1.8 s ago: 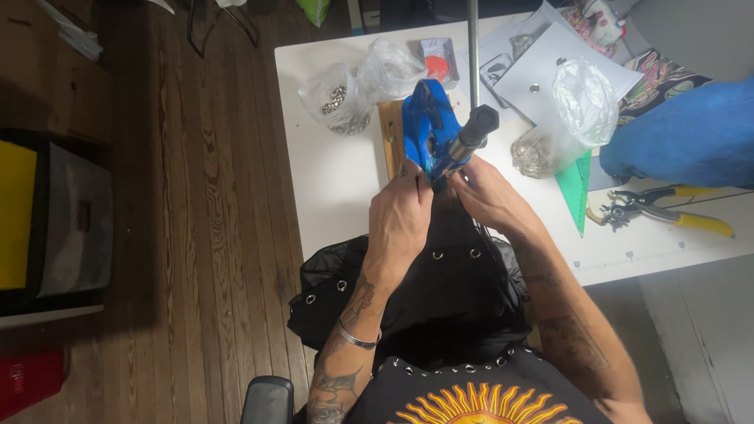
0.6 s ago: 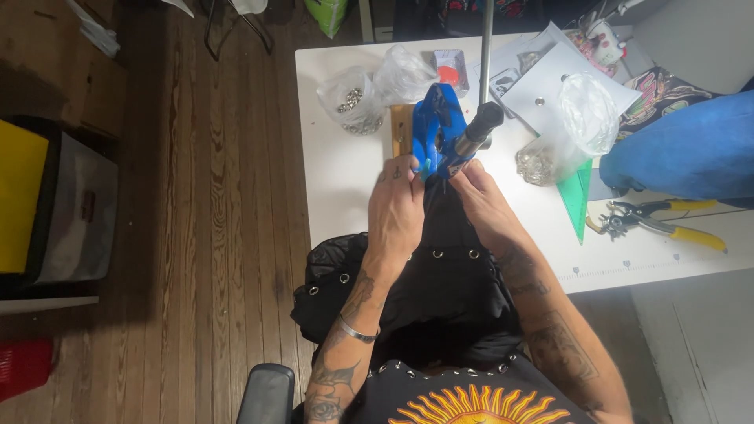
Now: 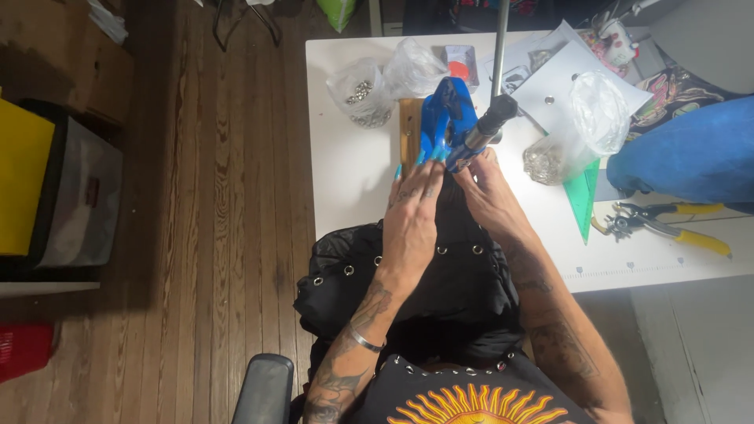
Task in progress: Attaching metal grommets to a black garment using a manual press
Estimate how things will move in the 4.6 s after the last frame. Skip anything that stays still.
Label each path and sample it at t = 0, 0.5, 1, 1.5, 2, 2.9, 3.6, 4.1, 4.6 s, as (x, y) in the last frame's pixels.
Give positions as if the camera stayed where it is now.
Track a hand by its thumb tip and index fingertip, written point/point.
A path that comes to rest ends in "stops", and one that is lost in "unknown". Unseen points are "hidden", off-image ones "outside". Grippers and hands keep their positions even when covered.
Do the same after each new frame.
black garment with grommets: (426, 283) (430, 285) (431, 285) (432, 279) (433, 269) (437, 266) (429, 265) stops
left hand: (427, 196)/(443, 162) (424, 194)/(441, 161) (424, 199)/(439, 163) (446, 181)/(453, 154) (458, 173)/(453, 161) stops
right hand: (453, 155)/(450, 168) (452, 155)/(450, 166) (451, 155)/(453, 169) (454, 152)/(451, 167) (453, 146)/(449, 166) (461, 163)/(470, 179) (469, 170)/(473, 177) (470, 163)/(475, 162) (468, 158)/(477, 152)

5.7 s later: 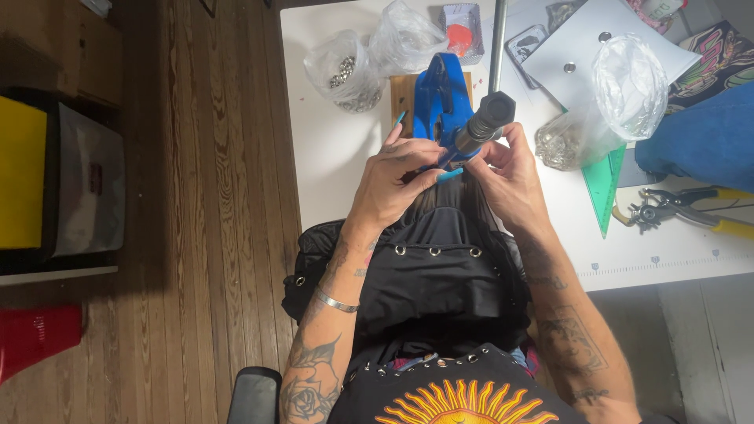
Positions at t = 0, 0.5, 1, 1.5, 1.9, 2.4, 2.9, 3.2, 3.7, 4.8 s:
black garment with grommets: (421, 280) (418, 279) (418, 276) (418, 277) (424, 280) (428, 279) (427, 286) (440, 292) (449, 306) (457, 306)
left hand: (447, 171)/(444, 161) (447, 171)/(443, 159) (445, 171)/(431, 142) (445, 170)/(436, 153) (447, 172)/(438, 155) (431, 197)/(404, 181) (448, 228)/(426, 217) (458, 254)/(444, 228) (439, 284)/(426, 284) (420, 217)/(420, 224)
right hand: (462, 152)/(483, 139) (467, 167)/(487, 150) (459, 154)/(460, 156) (449, 167)/(445, 174) (457, 181)/(461, 182) (448, 171)/(454, 171) (470, 203)/(467, 198) (475, 231)/(476, 224) (498, 268)/(500, 266) (482, 213)/(481, 200)

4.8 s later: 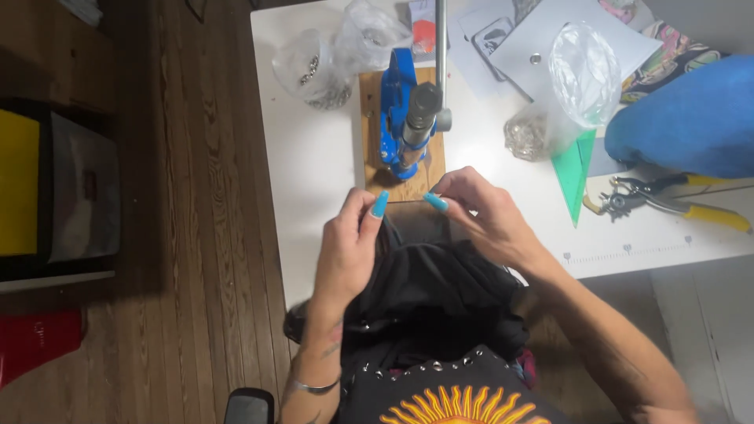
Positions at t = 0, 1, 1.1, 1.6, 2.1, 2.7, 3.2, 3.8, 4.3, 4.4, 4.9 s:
black garment with grommets: (415, 294) (428, 276) (424, 277) (415, 279) (406, 288) (400, 294) (398, 305) (398, 310) (397, 313) (396, 314) (395, 294)
small metal grommet piece: hidden hidden hidden (420, 199) (375, 203) (383, 201) (381, 201) (370, 209) hidden hidden hidden
left hand: (376, 208)/(379, 215) (378, 194)/(372, 201) (375, 197)/(369, 205) (379, 204)/(377, 200) (369, 201)/(361, 192) (382, 200)/(364, 197) (377, 201)/(360, 199) (371, 197)/(351, 198) (372, 197)/(357, 194) (377, 195)/(361, 191) (375, 196)/(368, 193)
right hand: (437, 202)/(438, 189) (475, 203)/(489, 196) (478, 202)/(487, 198) (441, 204)/(432, 199) (381, 207)/(377, 205) (378, 200)/(373, 204) (382, 204)/(372, 199) (374, 229)/(372, 209) (381, 212)/(375, 205) (384, 206)/(380, 202) (408, 197)/(402, 198)

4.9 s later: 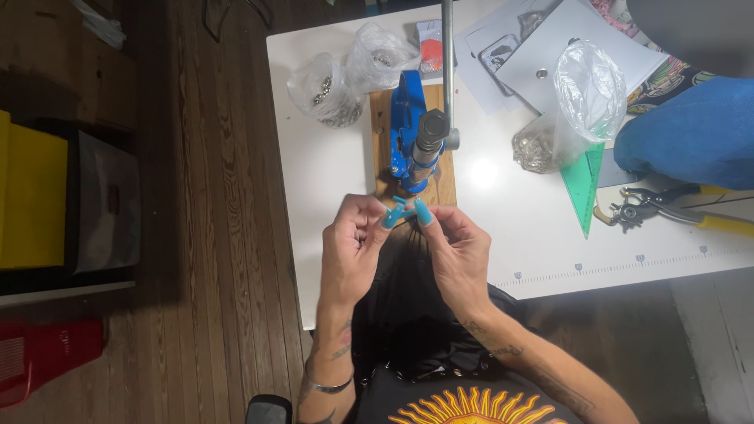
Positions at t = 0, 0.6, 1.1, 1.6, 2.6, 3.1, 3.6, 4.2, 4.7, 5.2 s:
black garment with grommets: (410, 306) (407, 310) (410, 319) (420, 327) (429, 326) (422, 328) (423, 327) (422, 333) (420, 340) (422, 342)
left hand: (389, 212)/(382, 210) (384, 223)/(394, 233) (382, 223)/(389, 230) (398, 227)/(389, 229) (416, 235)/(409, 249) (439, 272)/(411, 258) (433, 278)/(408, 276) (435, 282)/(406, 287) (426, 288)/(407, 295) (423, 287)/(408, 297)
right hand: (420, 212)/(415, 213) (422, 220)/(414, 219) (420, 225)/(415, 227) (427, 227)/(425, 238) (437, 232)/(433, 251) (431, 229)/(436, 240) (429, 253)/(433, 260) (428, 258)/(434, 267) (414, 291)/(425, 279) (412, 282)/(418, 284)

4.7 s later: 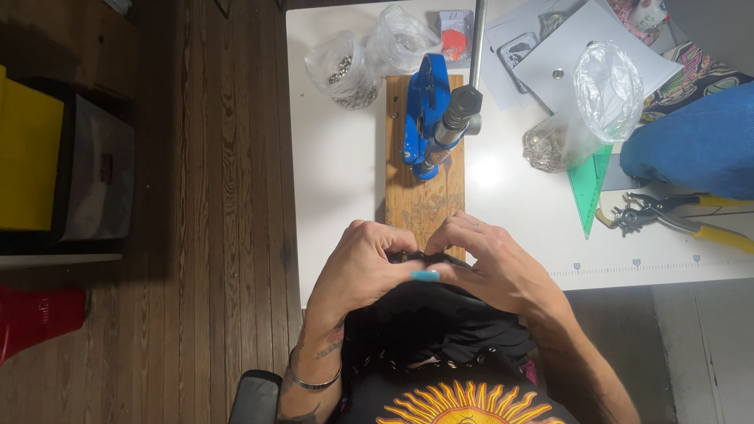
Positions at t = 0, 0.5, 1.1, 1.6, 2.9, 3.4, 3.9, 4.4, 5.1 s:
black garment with grommets: (426, 320) (429, 322) (429, 328) (429, 328) (417, 302) (410, 304) (431, 320) (434, 325) (440, 310)
left hand: (436, 270)/(416, 275) (433, 268)/(417, 277) (431, 274)/(422, 280) (430, 283)/(420, 284) (342, 166)/(352, 177) (346, 85)/(342, 75) (357, 80)/(351, 86) (350, 69)/(347, 77) (404, 205)/(401, 188)
right hand: (424, 272)/(435, 262) (423, 263)/(428, 265) (428, 258)/(436, 268) (430, 268)/(433, 272) (454, 238)/(463, 263) (460, 252)/(468, 276) (464, 267)/(476, 292) (474, 267)/(474, 285) (474, 243)/(469, 256)

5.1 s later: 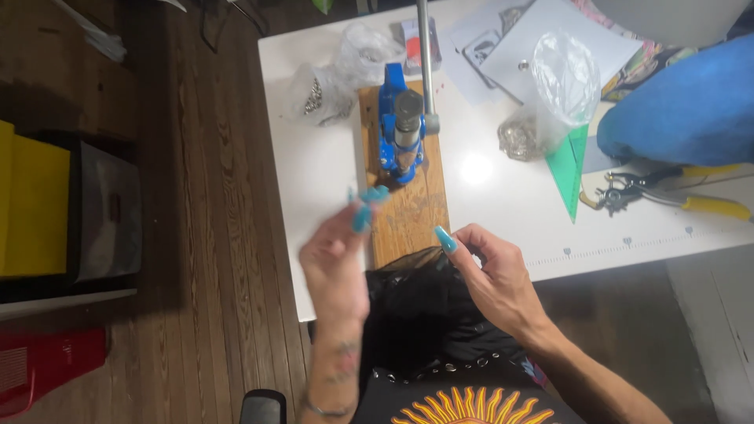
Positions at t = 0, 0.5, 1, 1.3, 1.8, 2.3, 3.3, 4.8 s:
black garment with grommets: (422, 312) (432, 329) (435, 338) (437, 339) (437, 343) (436, 347) (432, 352) (420, 350)
small metal grommet cap: (368, 201) (417, 244) (418, 242) (420, 241) (418, 243) (411, 246) (410, 248) hidden
left hand: (371, 213)/(367, 198) (415, 259)/(401, 237) (419, 260)/(409, 239) (421, 264)/(408, 235) (416, 264)/(411, 239) (408, 263)/(400, 239) (406, 270)/(402, 252) (402, 275)/(389, 244)
right hand: (448, 243)/(446, 256) (436, 248)/(438, 252) (435, 249)/(436, 257) (437, 251)/(440, 257) (435, 256)/(434, 262) (429, 255)/(432, 262) (427, 263)/(427, 270) (417, 272)/(414, 270)

